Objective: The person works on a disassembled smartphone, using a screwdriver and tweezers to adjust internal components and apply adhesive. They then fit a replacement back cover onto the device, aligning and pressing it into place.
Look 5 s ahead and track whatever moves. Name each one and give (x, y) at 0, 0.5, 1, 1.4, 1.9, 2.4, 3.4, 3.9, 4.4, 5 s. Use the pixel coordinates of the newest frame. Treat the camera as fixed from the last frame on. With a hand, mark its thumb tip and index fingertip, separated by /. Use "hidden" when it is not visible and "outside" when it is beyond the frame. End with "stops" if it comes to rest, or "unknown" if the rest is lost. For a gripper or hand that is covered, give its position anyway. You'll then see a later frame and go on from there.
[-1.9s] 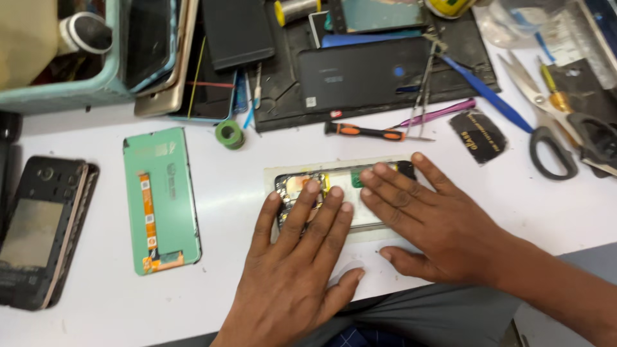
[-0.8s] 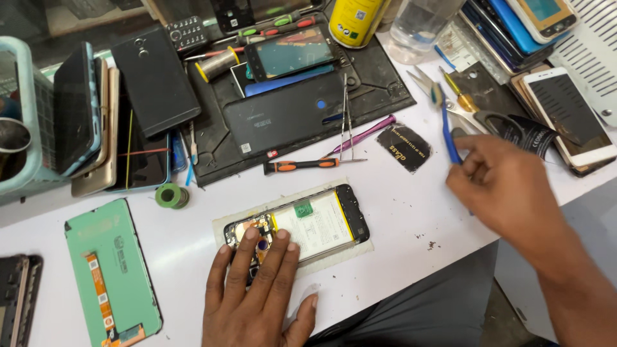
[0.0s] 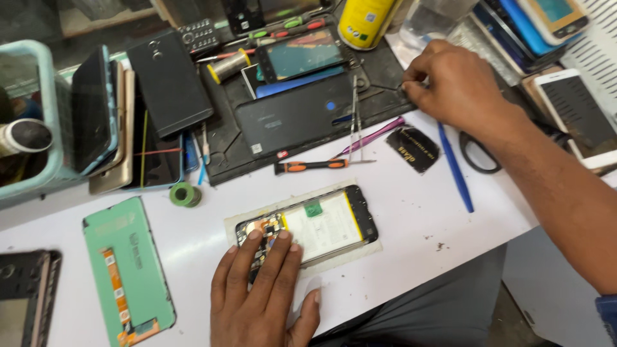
left hand: (309, 290)/(291, 251) (286, 269)/(268, 240) (291, 258)/(271, 232) (302, 249)/(279, 226) (291, 249)/(276, 223) (293, 254)/(275, 228) (332, 262)/(322, 229) (329, 260)/(319, 232) (327, 257)/(317, 232) unknown
right hand: (409, 90)/(412, 80) (409, 72)/(414, 71) (414, 52)/(422, 53) (423, 39)/(429, 35) (436, 19)/(434, 17) (430, 42)/(434, 39) (417, 206)/(413, 197) (411, 200)/(406, 194) stops

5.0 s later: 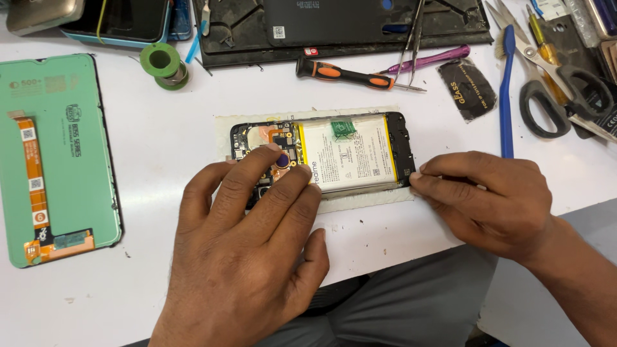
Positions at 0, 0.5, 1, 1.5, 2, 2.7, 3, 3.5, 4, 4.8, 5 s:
orange and black screwdriver: (355, 78) (355, 78) (355, 78) (355, 78) (355, 78) (355, 78) (347, 64) (417, 9) (409, 118) (425, 129) (425, 129)
purple screwdriver: (422, 63) (422, 63) (422, 63) (422, 63) (422, 63) (422, 63) (422, 63) (422, 63) (422, 63) (596, 4) outside
right hand: (422, 188)/(420, 177) (417, 188)/(421, 170) (420, 185)/(415, 175) (418, 192)/(413, 183) (416, 185)/(417, 170) (375, 103)/(374, 75) (366, 79)/(365, 60) (423, 45)/(425, 47) (432, 130)/(439, 116) (547, 21)/(553, 13) (499, 16)/(490, 6)

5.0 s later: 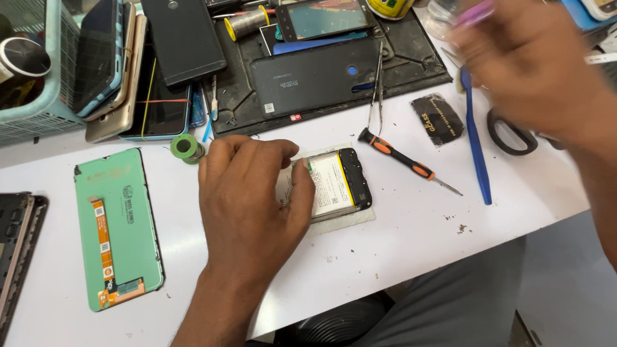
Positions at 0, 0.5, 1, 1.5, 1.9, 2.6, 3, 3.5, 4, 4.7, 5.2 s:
disassembled smartphone with white battery: (316, 188) (316, 188) (316, 188) (316, 188) (316, 188) (316, 188) (316, 188) (283, 175) (280, 179) (280, 178) (249, 187)
purple screwdriver: (472, 16) (386, 109) (404, 100) (410, 72) (389, 119) (406, 142) (426, 101) (372, 136) (362, 154) (356, 155) (347, 160)
black phone back cover: (315, 78) (337, 103) (342, 104) (342, 99) (323, 74) (309, 78) stops
left hand: (301, 165)/(293, 156) (299, 166)/(292, 156) (294, 161)/(283, 148) (320, 136)/(292, 99) (260, 48)/(264, 41) (336, 235)/(322, 143) (309, 229)/(301, 144) (300, 222)/(288, 128) (299, 216)/(287, 126) (301, 215)/(286, 127) (316, 208)/(309, 148)
right hand: (447, 65)/(440, 57) (423, 111)/(385, 96) (425, 106)/(395, 89) (408, 91)/(400, 75) (389, 127)/(379, 111) (408, 157)/(395, 163) (416, 98)/(401, 110) (371, 139)/(363, 144) (353, 167)/(356, 164) (347, 166)/(352, 166) (330, 175)/(345, 169)

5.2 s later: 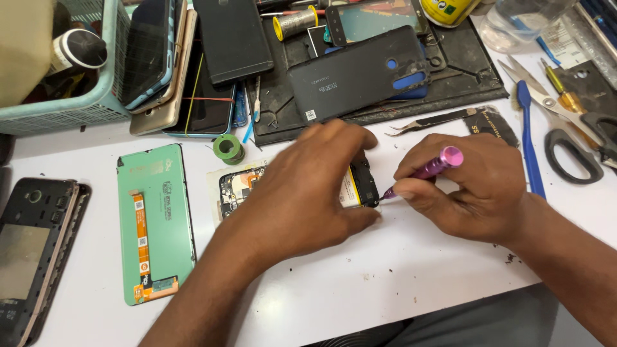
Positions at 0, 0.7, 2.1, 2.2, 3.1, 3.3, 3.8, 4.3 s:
disassembled smartphone with white battery: (299, 193) (287, 195) (296, 197) (296, 197) (278, 198) stops
purple screwdriver: (424, 173) (411, 171) (385, 195) (387, 191) (404, 158) (393, 183) (381, 181) (384, 160)
left hand: (368, 221)/(366, 153) (384, 206)/(387, 188) (302, 142)/(310, 113) (301, 145)/(308, 116) (353, 202)/(379, 178) (351, 200)/(378, 176) (374, 209)/(371, 198) (378, 198)/(376, 189)
right hand: (392, 187)/(407, 181) (430, 186)/(412, 160) (402, 204)/(415, 173) (402, 202)/(437, 180) (411, 184)/(408, 143) (417, 187)/(409, 163) (389, 189)/(370, 175) (411, 174)/(370, 127)

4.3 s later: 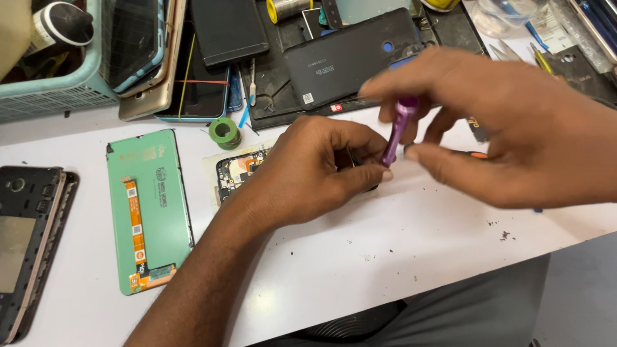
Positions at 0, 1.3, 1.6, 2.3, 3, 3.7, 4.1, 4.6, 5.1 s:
disassembled smartphone with white battery: (284, 179) (324, 174) (324, 174) (324, 174) (324, 174) (291, 168) (289, 171) (303, 186) (301, 173)
purple screwdriver: (397, 133) (352, 45) (361, 53) (401, 92) (376, 134) (366, 117) stops
left hand: (387, 176)/(384, 167) (348, 109)/(359, 79) (357, 118)/(362, 93) (362, 135)/(373, 107) (287, 211)/(289, 174) (300, 234)/(296, 195) (279, 240)/(278, 205) (231, 251)/(226, 231) (251, 236)/(233, 218)
right hand: (424, 148)/(382, 99) (451, 98)/(455, 94) (485, 67)/(493, 72) (478, 73)/(473, 41) (407, 141)/(405, 127) (350, 199)/(329, 176) (335, 205)/(323, 167) (343, 224)/(329, 168) (342, 205)/(311, 145)

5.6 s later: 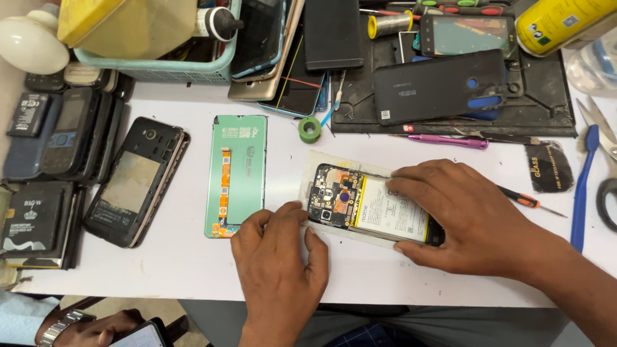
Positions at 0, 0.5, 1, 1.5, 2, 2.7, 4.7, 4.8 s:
left hand: (308, 233)/(302, 213) (308, 237)/(304, 211) (305, 239)/(298, 199) (311, 234)/(308, 185) (309, 200)/(315, 151) (315, 215)/(326, 166) unknown
right hand: (405, 250)/(396, 183) (401, 286)/(385, 216) (399, 282)/(384, 215) (395, 278)/(381, 215) (392, 274)/(379, 213) (392, 275)/(378, 213) (396, 259)/(384, 216) (394, 259)/(388, 212)

